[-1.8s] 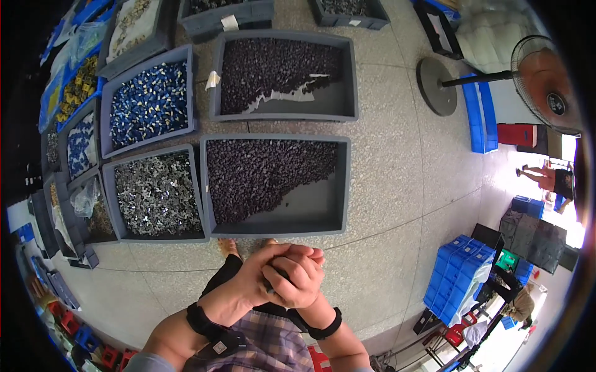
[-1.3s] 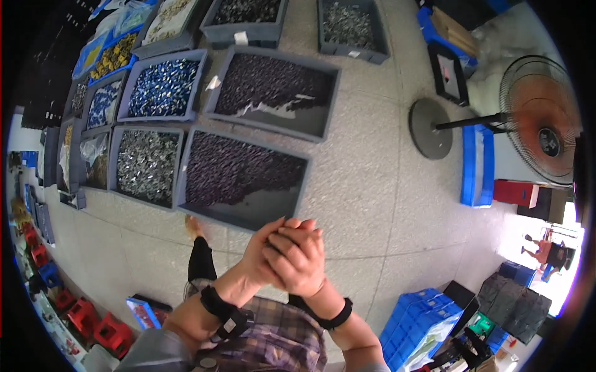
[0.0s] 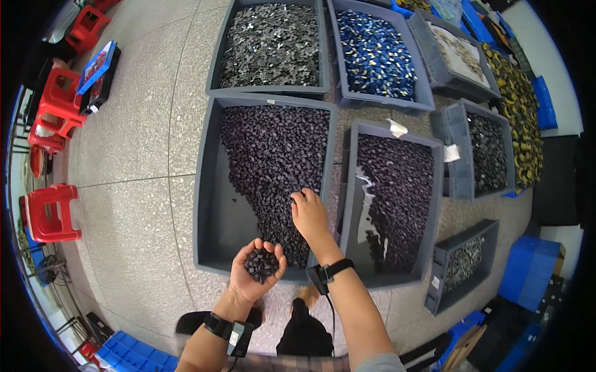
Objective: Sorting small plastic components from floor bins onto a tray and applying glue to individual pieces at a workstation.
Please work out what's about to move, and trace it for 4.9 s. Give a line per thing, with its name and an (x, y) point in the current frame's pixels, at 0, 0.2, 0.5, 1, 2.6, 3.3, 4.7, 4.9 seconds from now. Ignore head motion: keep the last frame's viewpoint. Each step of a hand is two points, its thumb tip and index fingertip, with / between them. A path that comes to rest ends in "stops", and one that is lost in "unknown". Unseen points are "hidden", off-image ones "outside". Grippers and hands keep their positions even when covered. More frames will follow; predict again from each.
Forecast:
handful of dark plastic pieces: (261, 264) (271, 245) (270, 237) hidden (282, 234) outside hidden hidden
handful of dark plastic pieces: hidden hidden hidden hidden (410, 244) (418, 350) hidden hidden
left hand: (254, 243)/(257, 245) (266, 230)/(268, 229) (266, 224)/(268, 222) (274, 220)/(281, 220) (279, 221)/(282, 215) (207, 341)/(211, 348) unknown
right hand: (293, 205)/(296, 196) (286, 202)/(291, 192) (283, 199)/(288, 200) (262, 244)/(266, 238) (422, 238)/(417, 238) (441, 316)/(420, 332) unknown

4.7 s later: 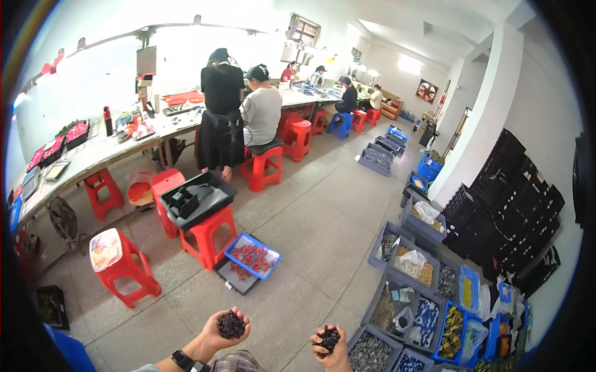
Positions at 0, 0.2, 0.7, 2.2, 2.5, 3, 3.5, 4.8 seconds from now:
handful of dark plastic pieces: (231, 325) (261, 255) (314, 165) (292, 103) (282, 100) (277, 102) stops
handful of dark plastic pieces: (328, 339) (343, 267) (361, 184) (306, 104) (294, 101) (282, 103) stops
left hand: (230, 313)/(234, 310) (258, 248)/(262, 244) (310, 167)/(313, 163) (288, 104)/(288, 103) (279, 101)/(279, 100) (274, 103)/(274, 102) stops
right hand: (338, 325)/(330, 329) (349, 255)/(343, 258) (363, 180)/(360, 179) (305, 102)/(305, 102) (294, 98)/(293, 99) (281, 103)/(282, 102) (285, 101)/(284, 100) (276, 102)/(274, 104)

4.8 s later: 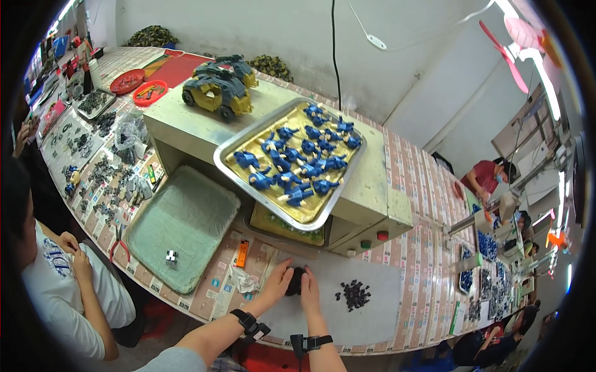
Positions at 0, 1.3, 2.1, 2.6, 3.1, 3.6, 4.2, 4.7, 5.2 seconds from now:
metal tray of blue figurines: (293, 160) (426, 297) (395, 317) (394, 321) (394, 321) hidden hidden hidden hidden
left hand: (289, 270)/(289, 261) (263, 303)/(269, 302) (249, 370)/(252, 366) outside unknown
right hand: (304, 275)/(305, 267) (414, 348)/(411, 341) (389, 339)/(387, 338) (353, 352)/(352, 351) outside (83, 341)/(84, 339) unknown

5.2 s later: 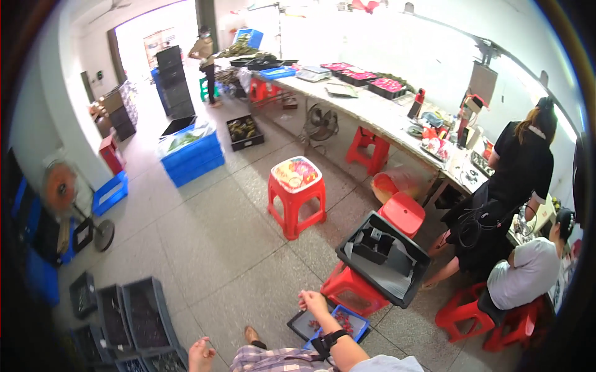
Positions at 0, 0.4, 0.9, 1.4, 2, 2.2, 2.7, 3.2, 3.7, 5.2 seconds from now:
small black and gold toy part: hidden hidden (418, 134) (418, 134) (418, 134) (421, 134) (430, 133) (463, 140) (471, 164) (391, 92)
left hand: (201, 339)/(207, 340) (206, 218)/(210, 217) (249, 168)/(252, 170) (324, 120)/(325, 121) (366, 116)/(367, 118) (373, 115)/(374, 118) (380, 119)/(380, 123) (388, 124)/(388, 127) (387, 122)/(386, 127) (378, 92)/(380, 96)
right hand: (300, 291)/(297, 295) (304, 257)/(302, 259) (335, 203)/(334, 206) (378, 176)/(376, 177) (416, 134)/(416, 135) (414, 138)/(415, 140) (428, 129)/(428, 131) (460, 137)/(462, 138) (469, 161)/(470, 163) (387, 88)/(386, 90)

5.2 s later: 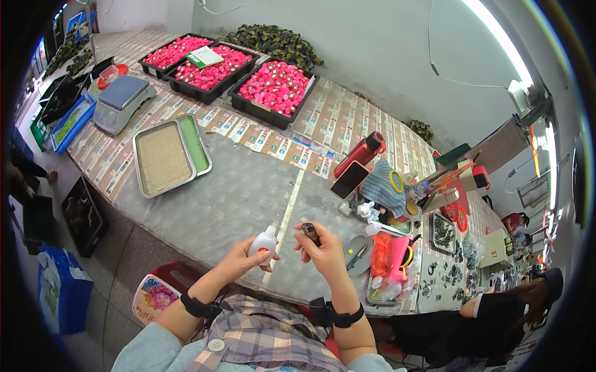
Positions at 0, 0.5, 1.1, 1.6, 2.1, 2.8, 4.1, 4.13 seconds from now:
small black and gold toy part: (310, 232) (281, 227) (289, 230) (293, 230) (298, 231) (302, 231) (317, 299) (316, 300)
white glue bottle: (264, 244) (257, 252) (261, 253) (266, 254) (271, 255) (273, 256) (255, 238) (255, 238)
left hand: (270, 252)/(275, 243) (261, 263)/(268, 254) (266, 262)/(272, 253) (271, 264)/(276, 256) (277, 265)/(281, 255) (280, 264)/(284, 256) (261, 243)/(262, 238) (260, 243)/(262, 239)
right hand: (299, 235)/(295, 231) (278, 231)/(282, 231) (283, 231)/(289, 235) (291, 233)/(292, 236) (296, 234)/(299, 237) (301, 234)/(302, 236) (309, 299)/(316, 302) (309, 300)/(316, 302)

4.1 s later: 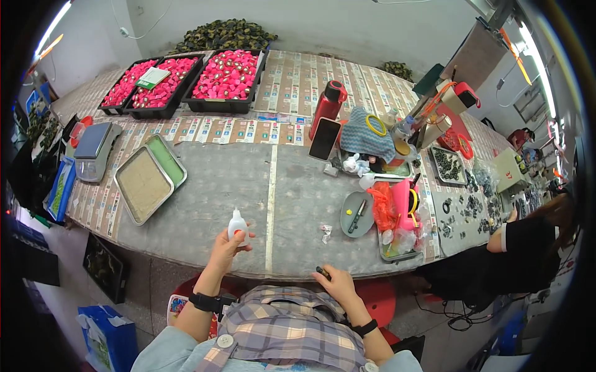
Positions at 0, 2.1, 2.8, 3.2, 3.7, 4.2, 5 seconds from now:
small black and gold toy part: (322, 272) outside outside outside outside (499, 360) (516, 319)
white glue bottle: (237, 228) outside outside outside outside (501, 358) (515, 318)
left hand: (243, 231)/(247, 226) outside outside outside outside (500, 361)/(499, 356) (514, 322)/(514, 316)
right hand: (314, 274)/(325, 275) outside outside outside outside (500, 361)/(500, 359) (516, 320)/(515, 317)

